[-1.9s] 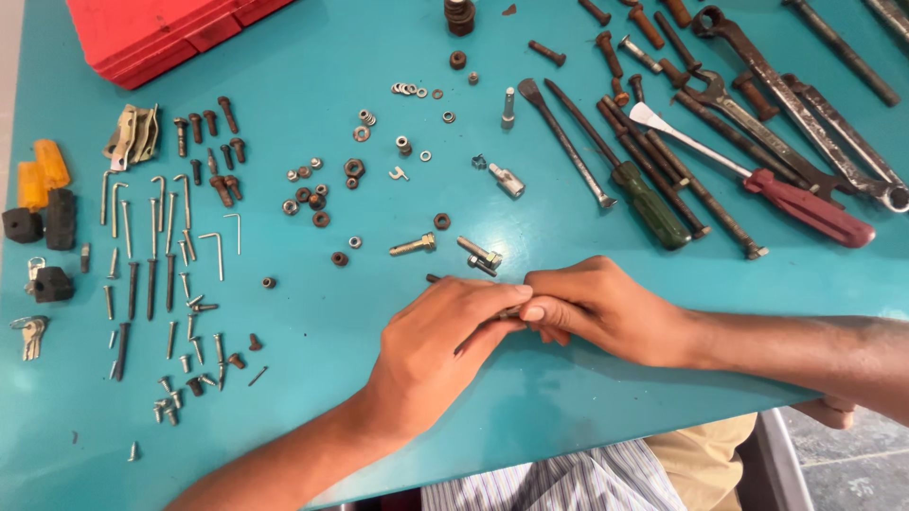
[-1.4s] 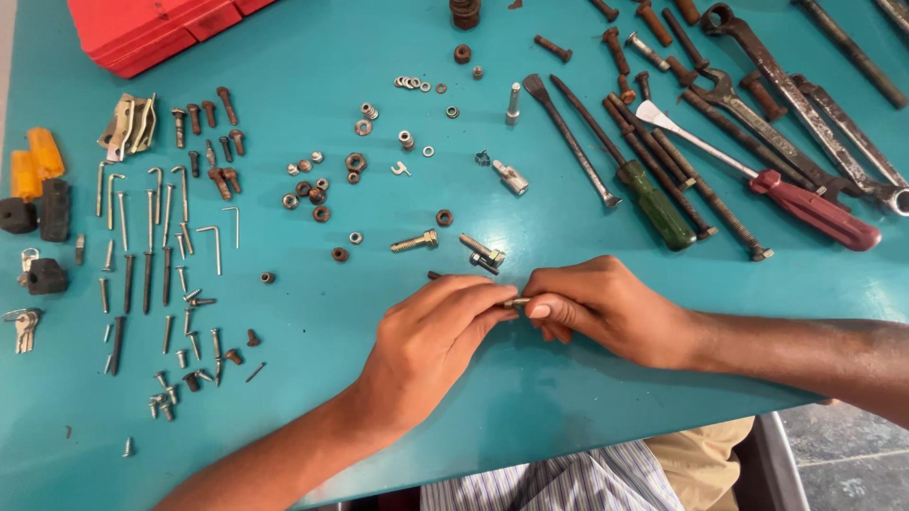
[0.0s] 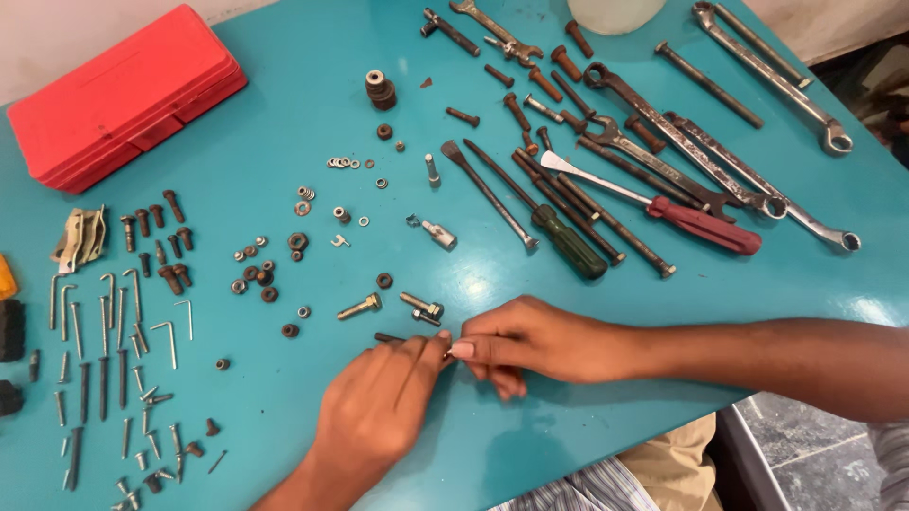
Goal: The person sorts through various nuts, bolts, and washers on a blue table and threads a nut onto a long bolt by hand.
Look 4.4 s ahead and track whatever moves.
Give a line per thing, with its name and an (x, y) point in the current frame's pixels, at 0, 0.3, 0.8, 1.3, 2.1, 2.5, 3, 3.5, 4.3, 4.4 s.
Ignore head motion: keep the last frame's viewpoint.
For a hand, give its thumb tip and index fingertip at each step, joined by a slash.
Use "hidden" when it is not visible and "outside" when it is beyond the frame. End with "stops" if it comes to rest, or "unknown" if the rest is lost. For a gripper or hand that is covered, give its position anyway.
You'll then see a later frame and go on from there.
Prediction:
left hand: (432, 363)/(435, 335) (440, 377)/(447, 355) (447, 384)/(446, 324) (452, 390)/(455, 348) (451, 371)/(444, 319) (450, 367)/(444, 316) (455, 368)/(451, 318) (443, 357)/(455, 322) (434, 354)/(454, 317) (444, 364)/(440, 312)
right hand: (462, 346)/(491, 374) (470, 376)/(494, 355) (465, 354)/(473, 361) (461, 353)/(487, 377) (467, 338)/(489, 366) (469, 334)/(499, 366) (471, 332)/(503, 362) (473, 335)/(500, 363) (471, 328)/(503, 359) (471, 325)/(505, 358)

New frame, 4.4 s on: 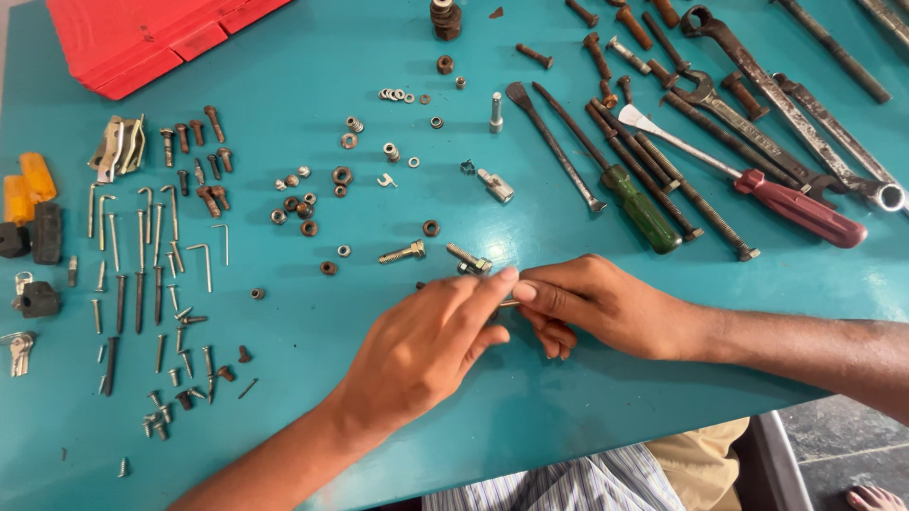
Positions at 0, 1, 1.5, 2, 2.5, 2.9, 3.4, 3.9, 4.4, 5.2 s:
left hand: (494, 327)/(508, 272) (469, 292)/(490, 270) (469, 291)/(488, 271) (471, 292)/(490, 272) (470, 294)/(491, 275) (472, 293)/(494, 280) (495, 317)/(484, 263) (484, 318)/(486, 282) (480, 318)/(466, 275) (491, 333)/(480, 276)
right hand: (525, 290)/(552, 329) (535, 308)/(504, 282) (531, 313)/(515, 268) (531, 298)/(530, 275) (530, 317)/(514, 266) (537, 306)/(546, 294) (539, 302)/(537, 291) (539, 304)/(542, 295) (544, 305)/(539, 292) (537, 311)/(534, 298)

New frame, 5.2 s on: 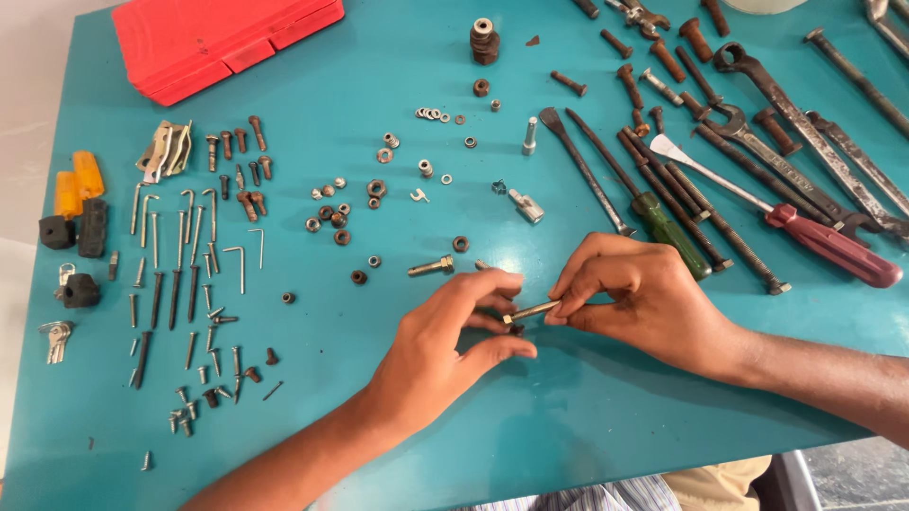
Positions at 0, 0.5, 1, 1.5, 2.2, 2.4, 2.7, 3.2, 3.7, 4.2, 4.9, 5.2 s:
silver hex bolt: (533, 311) (540, 285) (516, 274) stops
small silver nut: (507, 319) (505, 306) (503, 294) (501, 281) (511, 284) (519, 298) (521, 305) (517, 308) (514, 305) (515, 305) (510, 313) (504, 306)
rusty bolt: (568, 82) (568, 82) (568, 82) (548, 83) (531, 264) (529, 273) (527, 274) (521, 278) (519, 276) (518, 275) (517, 287) (513, 278)
left hand: (520, 345)/(512, 287) (487, 299)/(490, 274) (483, 289)/(481, 281) (483, 290)/(490, 272) (495, 299)/(505, 273) (502, 304)/(512, 285) (504, 317)/(511, 300) (503, 322)/(509, 306) (506, 320)/(511, 299) (507, 323)/(508, 302) (503, 328)/(507, 304) (503, 324)/(507, 294)
right hand: (566, 326)/(564, 312) (574, 299)/(569, 286) (574, 267)/(549, 253) (562, 95)/(557, 75) (578, 297)/(568, 270) (582, 312)/(569, 290) (577, 318)/(568, 295) (576, 325)/(568, 303) (577, 326)/(565, 298) (574, 319)/(569, 298) (568, 321)/(555, 303) (571, 329)/(556, 296)

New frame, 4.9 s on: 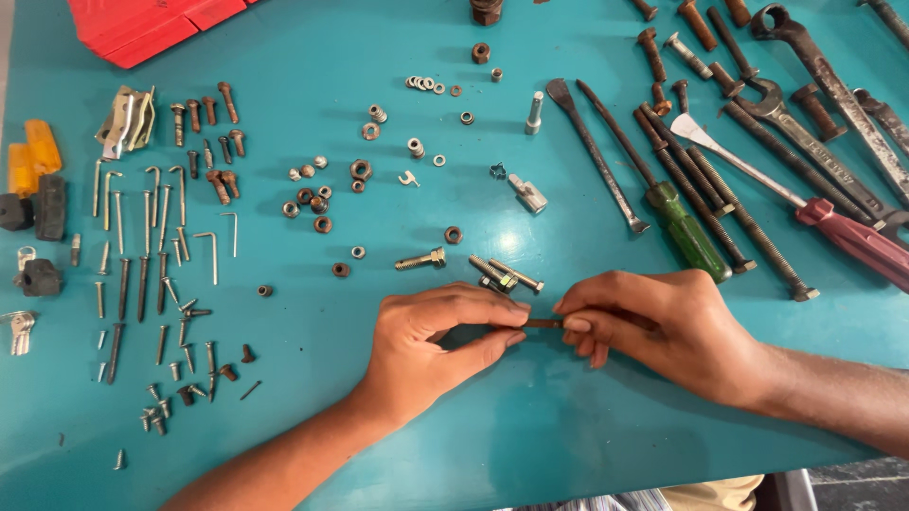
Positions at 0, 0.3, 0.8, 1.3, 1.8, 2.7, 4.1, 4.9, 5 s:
right hand: (583, 330)/(568, 309) (586, 338)/(570, 301) (581, 354)/(569, 309) (579, 338)/(574, 306) (577, 342)/(570, 300) (573, 354)/(569, 298) (572, 346)/(564, 297) stops

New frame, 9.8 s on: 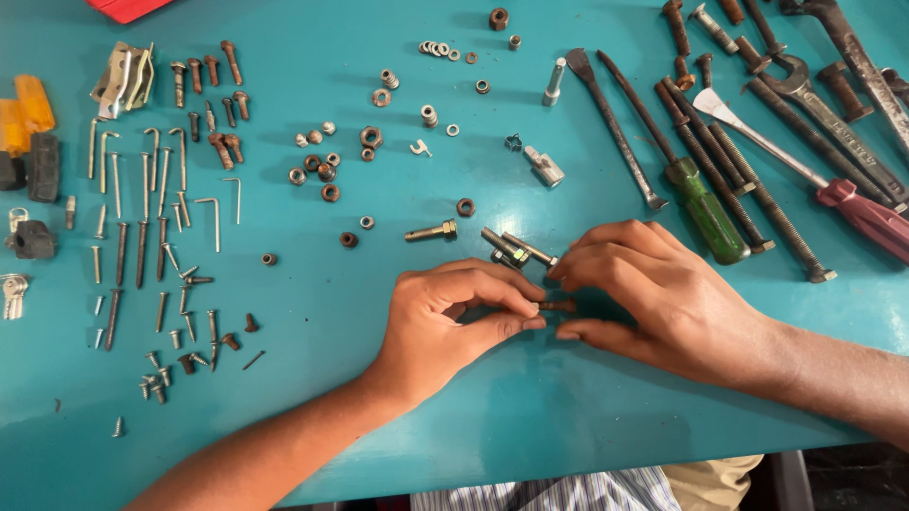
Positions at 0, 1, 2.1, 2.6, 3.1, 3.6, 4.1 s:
rusty bolt: (558, 305) (554, 315) (567, 315) (571, 326) (567, 328) (569, 331) (561, 327)
left hand: (521, 320)/(527, 307) (531, 330)/(530, 319) (531, 317)/(542, 290) (536, 333)/(546, 301) (538, 324)/(554, 295) (531, 336)/(537, 310) (530, 317)/(532, 305)
right hand: (571, 336)/(564, 283) (573, 333)/(563, 305) (577, 355)/(579, 307) (576, 349)/(584, 326) (582, 346)/(593, 346) (574, 352)/(599, 341) (579, 369)/(578, 322)

